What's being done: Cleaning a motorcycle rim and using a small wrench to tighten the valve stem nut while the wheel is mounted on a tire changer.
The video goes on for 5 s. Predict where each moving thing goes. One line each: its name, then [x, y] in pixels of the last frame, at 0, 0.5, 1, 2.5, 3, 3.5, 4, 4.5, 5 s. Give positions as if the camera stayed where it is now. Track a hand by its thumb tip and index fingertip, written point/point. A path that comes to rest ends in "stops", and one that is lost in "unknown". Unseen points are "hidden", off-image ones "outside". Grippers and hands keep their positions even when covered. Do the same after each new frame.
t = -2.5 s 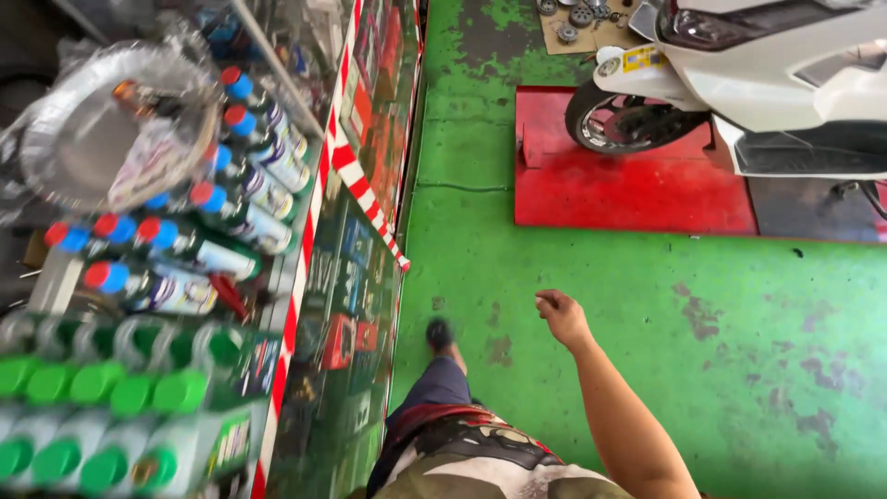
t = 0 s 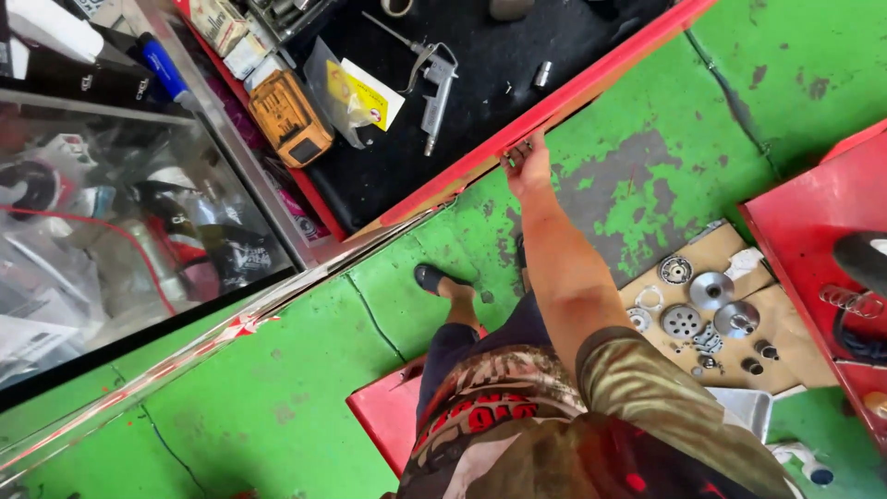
red drawer with pliers and T-handle wrenches: [534, 134] [550, 168] [557, 201] hidden hidden hidden hidden hidden hidden
small silver combination wrench: hidden hidden hidden hidden hidden hidden hidden [717, 215] [634, 291]
small crumpled white rag: hidden hidden hidden [419, 426] hidden hidden hidden hidden [426, 483]
right hand: [538, 121]/[521, 131] [564, 193]/[558, 201] [586, 229]/[581, 234] [641, 239]/[609, 249] [646, 231]/[658, 247] unknown

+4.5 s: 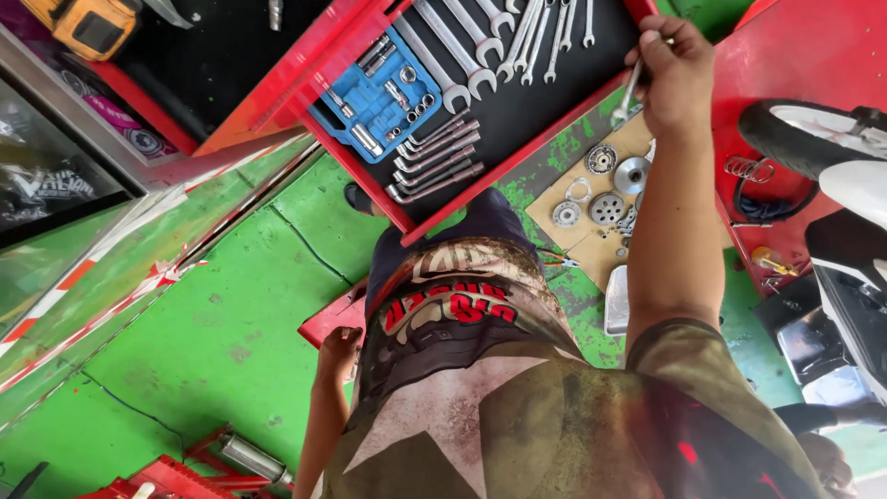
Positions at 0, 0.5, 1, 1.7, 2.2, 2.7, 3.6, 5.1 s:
red drawer with spanners and blue socket set: [478, 97] [479, 87] [422, 50] hidden hidden hidden hidden hidden
small silver combination wrench: [631, 86] [555, 182] hidden hidden [103, 456] [46, 497] outside outside
small crumpled white rag: hidden [378, 394] [415, 376] [225, 452] outside [187, 485] outside outside
left hand: [359, 328]/[357, 332] [380, 353]/[378, 340] [395, 350]/[397, 353] [254, 391]/[264, 383] outside/[92, 496] [177, 485]/[188, 480] outside outside
right hand: [651, 33]/[650, 26] [531, 136]/[535, 150] [441, 51]/[441, 59] [227, 315]/[234, 309] [107, 468]/[114, 464] outside/[62, 498] outside outside

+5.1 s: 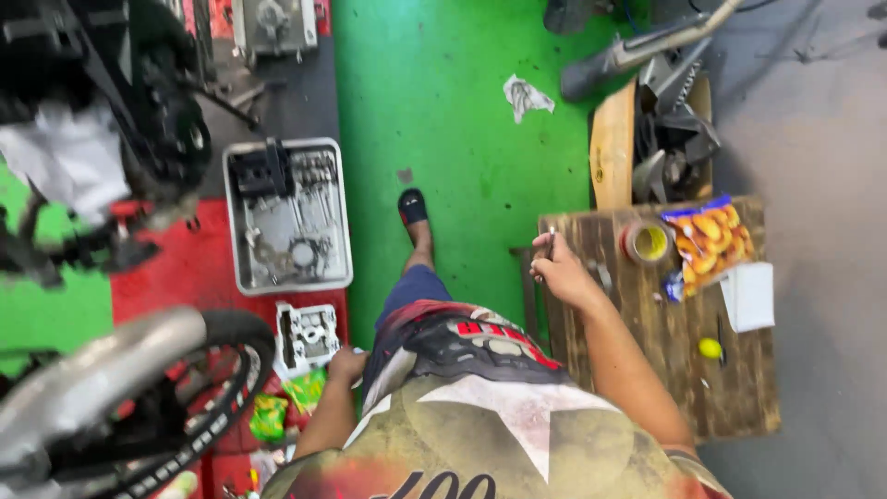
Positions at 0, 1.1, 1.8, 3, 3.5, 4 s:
small silver combination wrench: [546, 247] outside outside outside outside outside
left hand: [370, 354]/[357, 354] outside outside outside outside outside
right hand: [535, 267]/[537, 249] outside outside outside outside outside

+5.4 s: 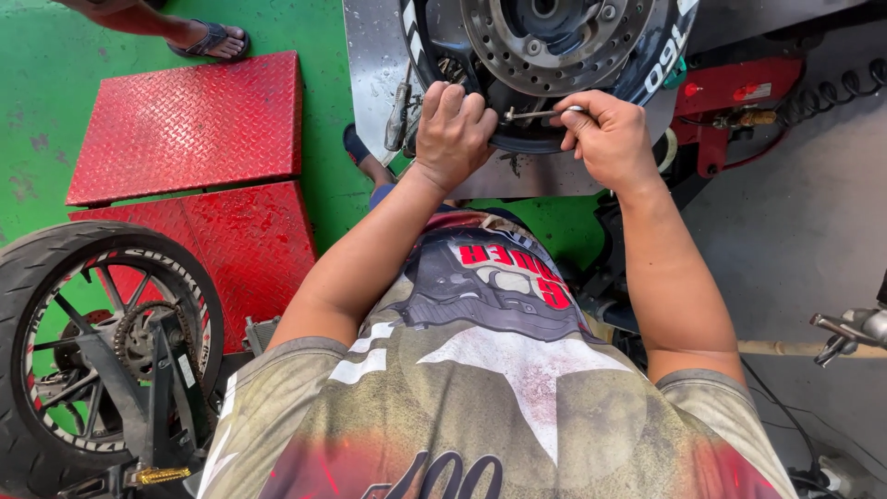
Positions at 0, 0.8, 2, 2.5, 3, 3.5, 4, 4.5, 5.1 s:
small silver combination wrench: [543, 114] [546, 113] [535, 114] [539, 106] [533, 110] [541, 108] [516, 110] [548, 108] [526, 111]
right hand: [570, 111]/[558, 108] [569, 119]/[559, 110] [551, 116]/[538, 109] [553, 113]/[548, 103] [544, 110]/[531, 104] [553, 110]/[549, 107] [515, 108]/[511, 105] [562, 111]/[559, 104] [536, 112]/[525, 105]

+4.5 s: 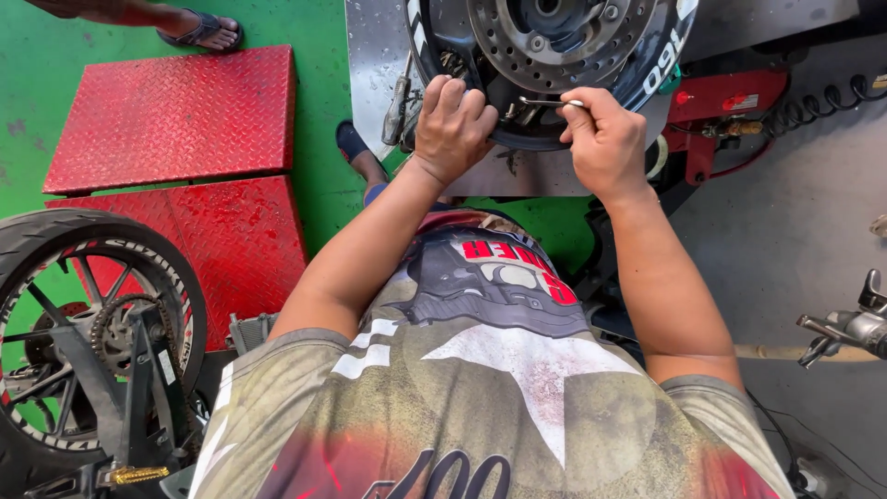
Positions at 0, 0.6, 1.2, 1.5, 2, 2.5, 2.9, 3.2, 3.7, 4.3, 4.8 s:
small silver combination wrench: [550, 103] [529, 106] [552, 106] [548, 105] [546, 109] [544, 113] [529, 107] [534, 109] [541, 112] [529, 95] [537, 114]
left hand: [479, 110]/[479, 121] [506, 116]/[480, 120] [488, 109]/[480, 121] [494, 110]/[481, 119] [484, 107]/[479, 113] [488, 108]/[480, 120] [498, 111]/[480, 120] [483, 106]/[479, 117] [473, 104]/[478, 119] [490, 110]/[477, 120] [489, 111]/[479, 122]
right hand: [564, 106]/[561, 99] [538, 107]/[528, 100] [578, 105]/[569, 98] [574, 109]/[563, 100] [495, 98]/[503, 104] [572, 114]/[560, 108] [538, 106]/[528, 101] [506, 100]/[514, 112] [565, 112]/[551, 107] [538, 104]/[534, 93] [561, 113]/[547, 111]

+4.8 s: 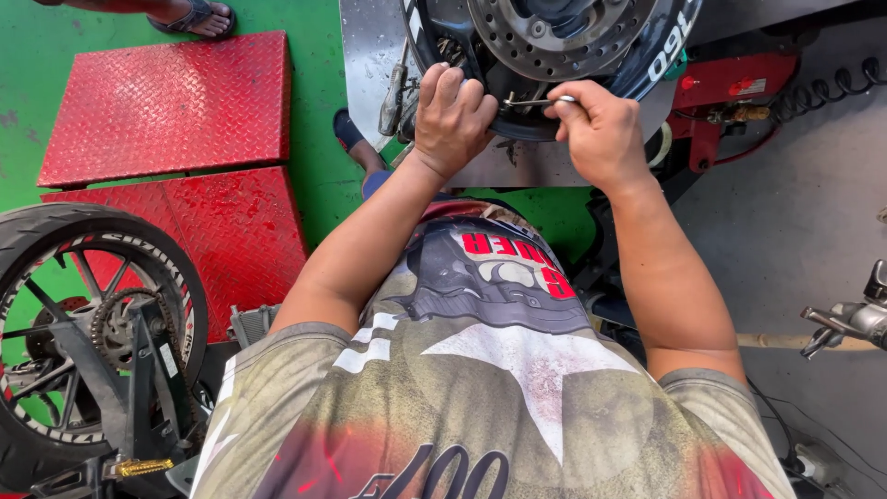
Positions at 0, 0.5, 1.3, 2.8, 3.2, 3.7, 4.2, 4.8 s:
small silver combination wrench: [539, 101] [529, 99] [524, 96] [522, 92] [539, 102] [507, 93] [544, 101] hidden
right hand: [564, 100]/[550, 97] [539, 100]/[536, 89] [534, 93]/[523, 87] [531, 97]/[530, 85] [567, 102]/[552, 95] [509, 89]/[510, 86] [574, 102]/[558, 96] [495, 92]/[507, 103]

